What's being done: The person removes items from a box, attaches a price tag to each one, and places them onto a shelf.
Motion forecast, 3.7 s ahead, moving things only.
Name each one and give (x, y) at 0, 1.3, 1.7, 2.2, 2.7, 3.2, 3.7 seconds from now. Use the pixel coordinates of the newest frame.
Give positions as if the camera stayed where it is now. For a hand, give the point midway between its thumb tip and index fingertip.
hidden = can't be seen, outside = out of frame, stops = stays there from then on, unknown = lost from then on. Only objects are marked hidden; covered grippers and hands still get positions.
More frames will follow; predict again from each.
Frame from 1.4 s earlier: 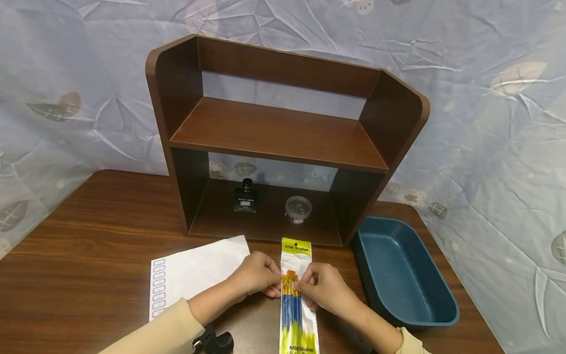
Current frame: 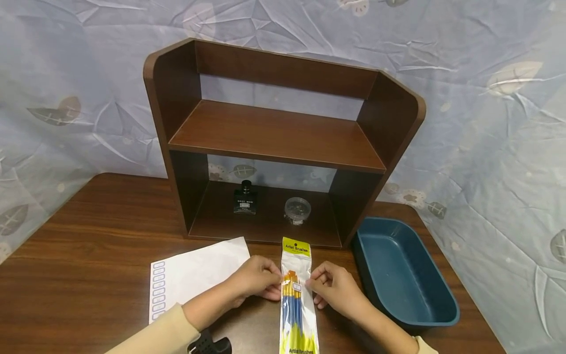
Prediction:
pack of artist paintbrushes: (298, 298) (295, 294) (295, 291) (295, 286) (297, 279) (298, 250) (299, 210)
left hand: (282, 280) (280, 274) (281, 275) (281, 269) (280, 262) (281, 231) (280, 186)
right hand: (307, 281) (302, 290) (303, 286) (305, 283) (309, 275) (313, 245) (313, 204)

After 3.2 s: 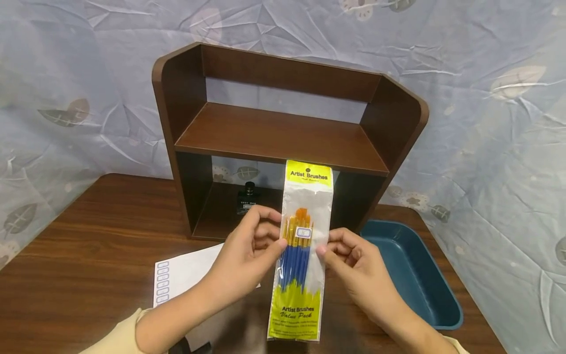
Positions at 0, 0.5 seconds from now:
pack of artist paintbrushes: (301, 251) (302, 211)
left hand: (284, 232) (284, 187)
right hand: (316, 246) (316, 205)

